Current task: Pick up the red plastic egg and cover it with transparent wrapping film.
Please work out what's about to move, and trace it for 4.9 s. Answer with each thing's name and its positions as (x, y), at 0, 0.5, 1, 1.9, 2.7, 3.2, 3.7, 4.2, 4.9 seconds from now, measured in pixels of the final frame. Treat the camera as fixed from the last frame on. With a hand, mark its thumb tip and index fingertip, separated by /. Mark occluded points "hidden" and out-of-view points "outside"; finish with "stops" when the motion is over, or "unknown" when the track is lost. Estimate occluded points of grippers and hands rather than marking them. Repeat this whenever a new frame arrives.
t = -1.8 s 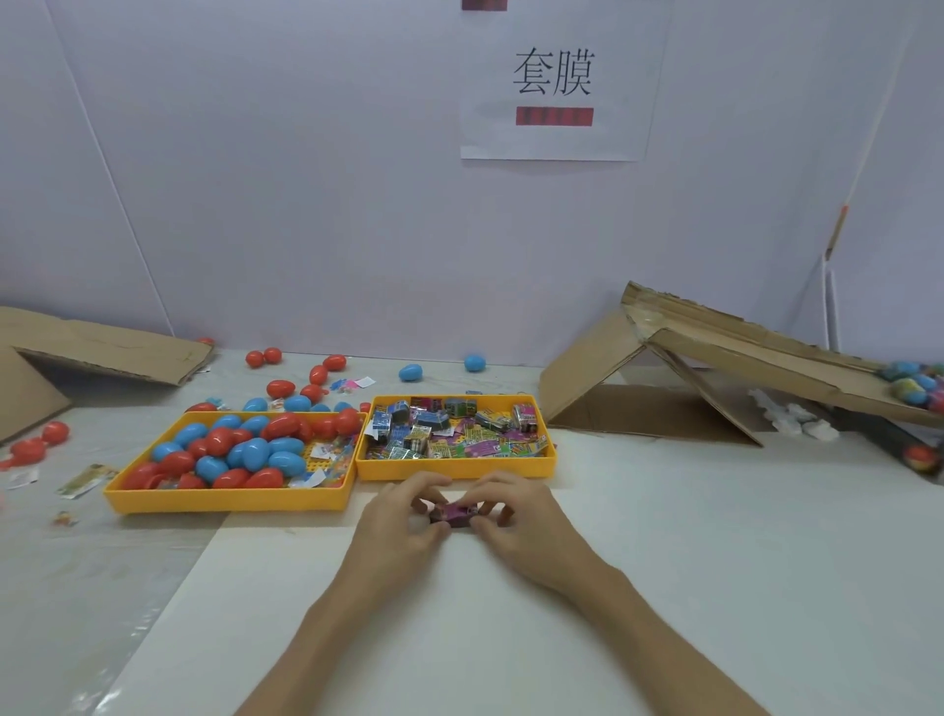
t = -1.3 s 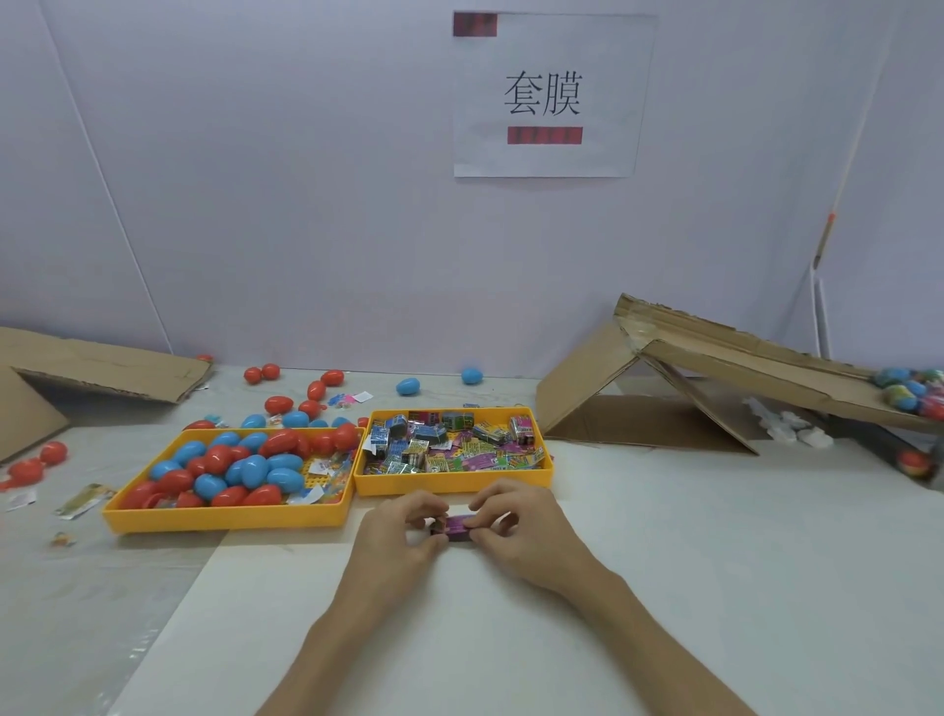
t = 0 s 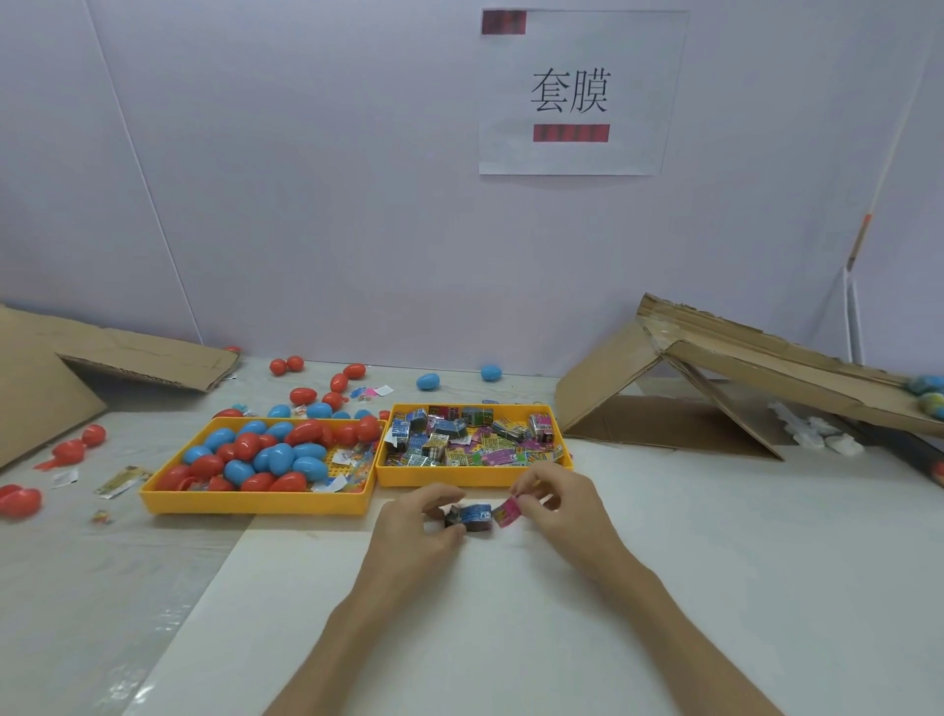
pink printed film sleeve: (506, 512) (514, 486) (509, 486) (514, 490) (501, 474) (495, 480) (515, 467) (505, 470) (523, 459)
red plastic egg: (305, 433) (338, 424) (371, 414) (468, 498) hidden hidden (444, 474) (455, 452) (486, 461)
left hand: (460, 525)/(469, 497) (318, 434)/(323, 401) (380, 424)/(365, 381) (512, 494)/(511, 498) (499, 476)/(499, 507) (499, 477)/(501, 512) (442, 453)/(469, 446) (442, 444)/(455, 425) (475, 465)/(479, 437)
right hand: (521, 499)/(519, 503) (519, 479)/(528, 483) (511, 488)/(522, 487) (508, 481)/(498, 502) (506, 471)/(512, 477) (498, 488)/(507, 487) (522, 466)/(526, 466) (510, 475)/(515, 477) (519, 466)/(524, 465)

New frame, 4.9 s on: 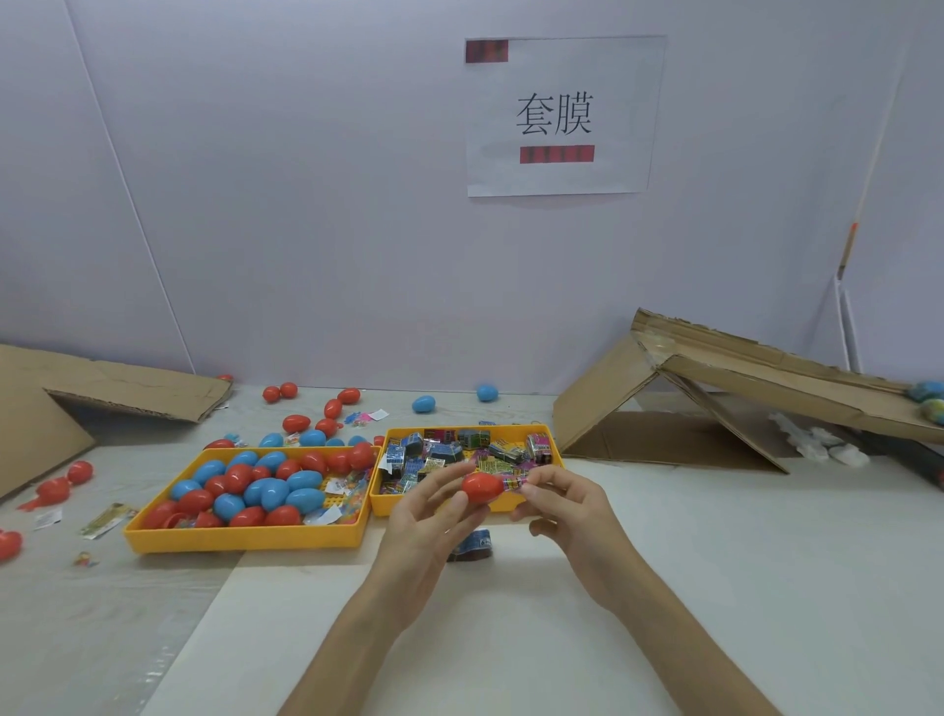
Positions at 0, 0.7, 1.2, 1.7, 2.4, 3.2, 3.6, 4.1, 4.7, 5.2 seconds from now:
pink printed film sleeve: (521, 483) (521, 481) (515, 485) (515, 486) (513, 489) (505, 492) (501, 495) (493, 483) (489, 486) (480, 483)
red plastic egg: (482, 487) (496, 497) (500, 508) (504, 514) (498, 510) (494, 514) (491, 513) (493, 498) stops
left hand: (471, 491)/(475, 461) (488, 506)/(490, 481) (503, 522)/(506, 480) (509, 524)/(511, 472) (498, 518)/(508, 479) (498, 514)/(504, 480) (496, 514)/(501, 485) (488, 506)/(485, 478) (485, 497)/(490, 487) (488, 499)/(501, 482)
right hand: (517, 490)/(522, 489) (523, 484)/(522, 480) (517, 495)/(523, 482) (517, 496)/(519, 481) (510, 494)/(519, 479) (505, 502)/(503, 497) (504, 503)/(503, 494) (496, 514)/(498, 484) (501, 515)/(492, 487) (502, 511)/(498, 477)

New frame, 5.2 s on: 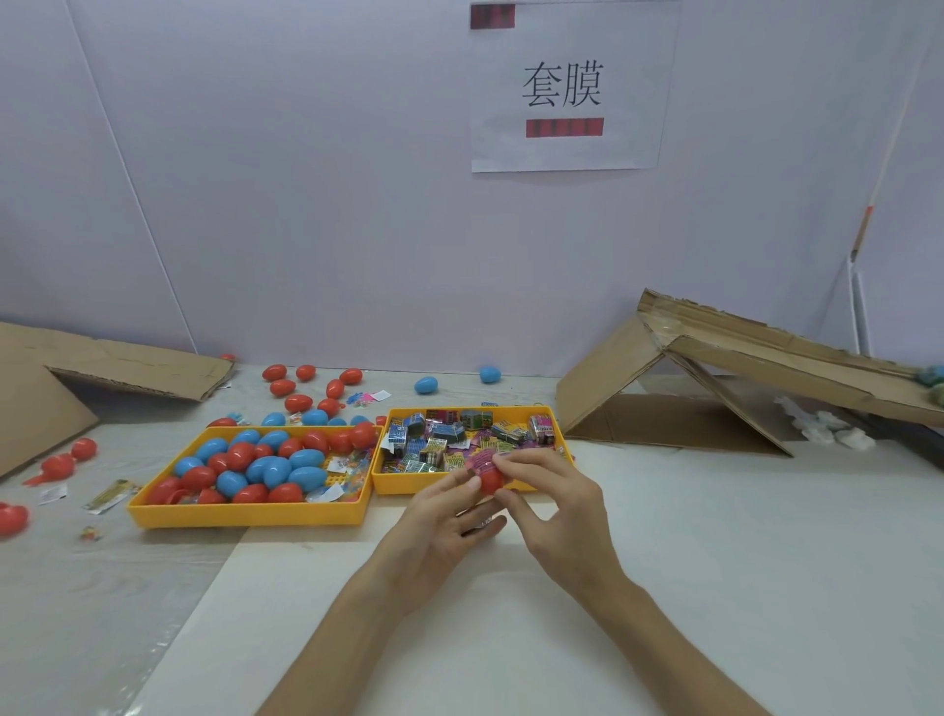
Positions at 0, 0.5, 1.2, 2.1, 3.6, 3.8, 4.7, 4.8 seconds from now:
pink printed film sleeve: (482, 462) (482, 458) (483, 459) (494, 487) (503, 484) (506, 488) (503, 496) (502, 497)
red plastic egg: (488, 477) (486, 473) (487, 467) (497, 481) (505, 480) (507, 482) (503, 490) (502, 491)
left hand: (489, 478)/(503, 461) (482, 459)/(507, 456) (484, 471)/(491, 453) (499, 495)/(503, 459) (511, 499)/(503, 463) (506, 503)/(504, 464) (513, 512)/(505, 470) (514, 514)/(508, 472)
right hand: (504, 490)/(500, 457) (498, 486)/(499, 440) (505, 477)/(499, 450) (506, 467)/(499, 458) (518, 462)/(499, 457) (523, 458)/(501, 458) (502, 476)/(501, 470) (509, 478)/(506, 475)

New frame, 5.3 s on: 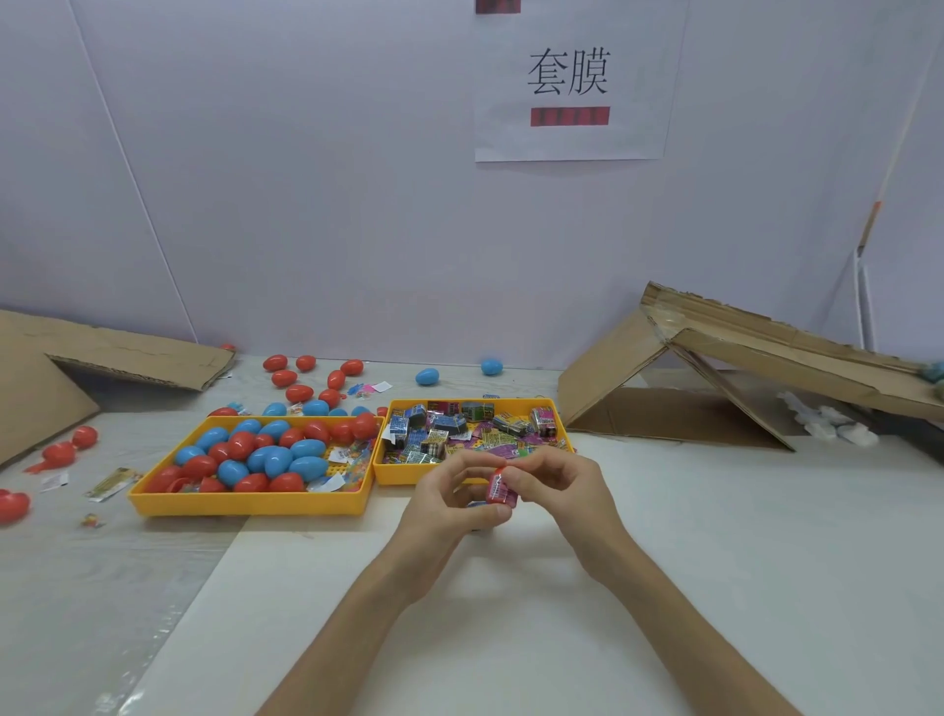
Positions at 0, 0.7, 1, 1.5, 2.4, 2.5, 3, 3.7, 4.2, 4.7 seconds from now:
pink printed film sleeve: (501, 492) (503, 492) (501, 481) (503, 464) (501, 468) (501, 469) (500, 468) (497, 470) (501, 474) (505, 481)
red plastic egg: (501, 489) (501, 500) (500, 488) (503, 467) (501, 472) (501, 472) (500, 469) (499, 470) (504, 474) (505, 483)
left hand: (519, 511)/(509, 465) (518, 529)/(516, 474) (515, 510)/(511, 460) (493, 470)/(500, 448) (487, 460)/(496, 472) (488, 461)/(496, 474) (484, 456)/(507, 460) (484, 455)/(507, 444) (485, 457)/(510, 446) (500, 470)/(512, 454)
right hand: (501, 473)/(502, 471) (505, 471)/(506, 481) (521, 451)/(500, 465) (518, 454)/(508, 446) (518, 466)/(510, 457) (518, 464)/(509, 461) (503, 475)/(500, 458) (506, 464)/(502, 453) (522, 464)/(518, 473) (515, 466)/(517, 477)

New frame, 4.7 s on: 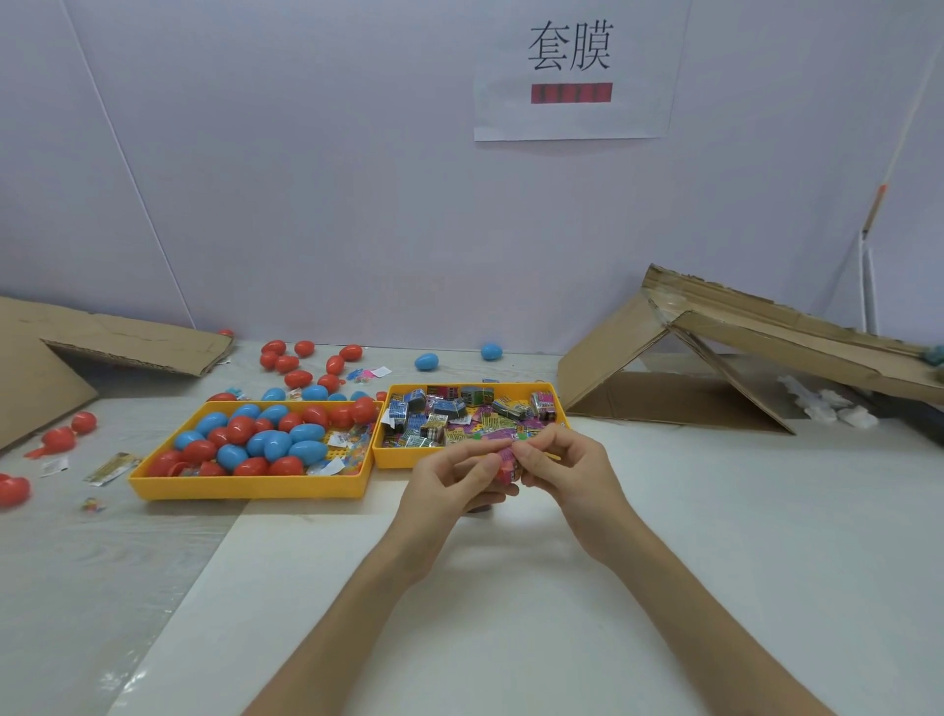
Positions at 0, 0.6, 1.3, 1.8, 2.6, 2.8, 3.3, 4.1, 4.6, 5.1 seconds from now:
pink printed film sleeve: (504, 464) (502, 456) (504, 446) (495, 441) (503, 449) (503, 446) (486, 459) (486, 466) (478, 471) (478, 471)
red plastic egg: (504, 465) (502, 456) (504, 449) (493, 447) (502, 450) (501, 449) (491, 455) (489, 459) stops
left hand: (499, 452)/(512, 436) (484, 440)/(505, 433) (494, 449)/(502, 436) (489, 441)/(502, 428) (497, 448)/(517, 435) (493, 446)/(515, 434) (483, 441)/(506, 454) (480, 453)/(505, 455) (472, 443)/(498, 470) (474, 446)/(494, 467)
right hand: (515, 449)/(517, 459) (529, 420)/(514, 438) (491, 469)/(497, 427) (498, 453)/(498, 413) (520, 440)/(511, 437) (527, 429)/(509, 426) (500, 460)/(494, 431) (504, 458)/(491, 433) (490, 476)/(489, 442) (491, 474)/(492, 447)

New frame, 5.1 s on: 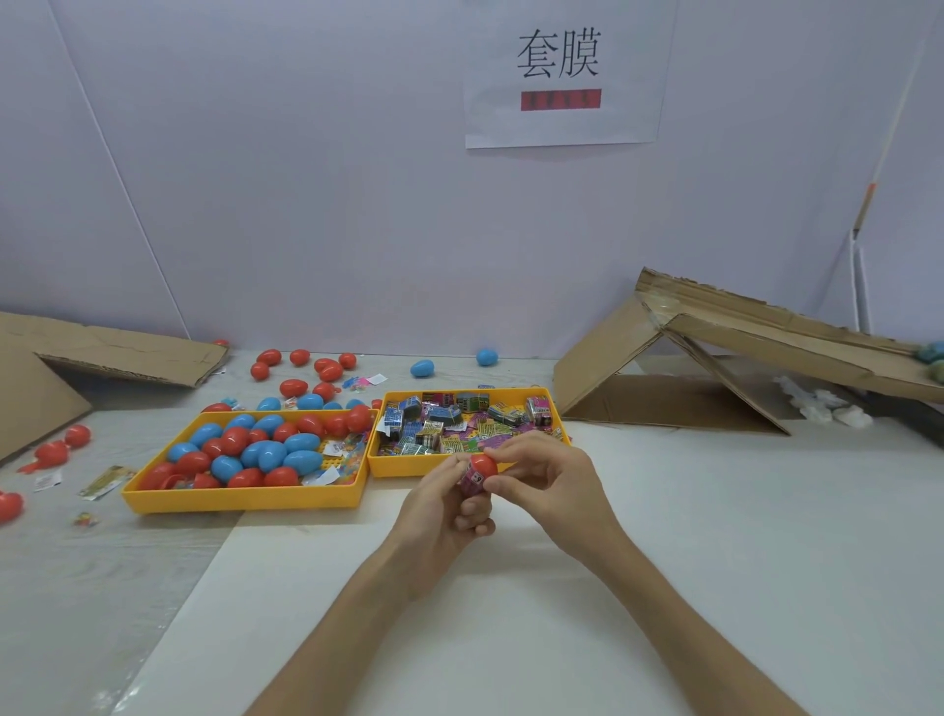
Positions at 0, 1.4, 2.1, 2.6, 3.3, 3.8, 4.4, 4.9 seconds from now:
pink printed film sleeve: (472, 478) (943, 353) stops
red plastic egg: (478, 471) outside stops
red plastic egg: (358, 421) (358, 421) (358, 421) (358, 421) (346, 404) (472, 470) (464, 480) (471, 483)
blue printed film sleeve: hidden (487, 501) (484, 504) (520, 485) (517, 470) (527, 477) (512, 471) (512, 469)
left hand: (468, 453)/(489, 474) (480, 513)/(492, 475) (484, 512)/(491, 481) (488, 508)/(498, 481) (349, 403)/(348, 386) (498, 460)/(507, 464) (505, 467)/(507, 459) (517, 477)/(512, 453)
right hand: (486, 482)/(486, 454) (513, 506)/(476, 488) (506, 500)/(494, 499) (537, 470)/(530, 476) (518, 480)/(527, 470) (519, 480)/(521, 466) (514, 462)/(505, 472) (511, 462)/(503, 461)

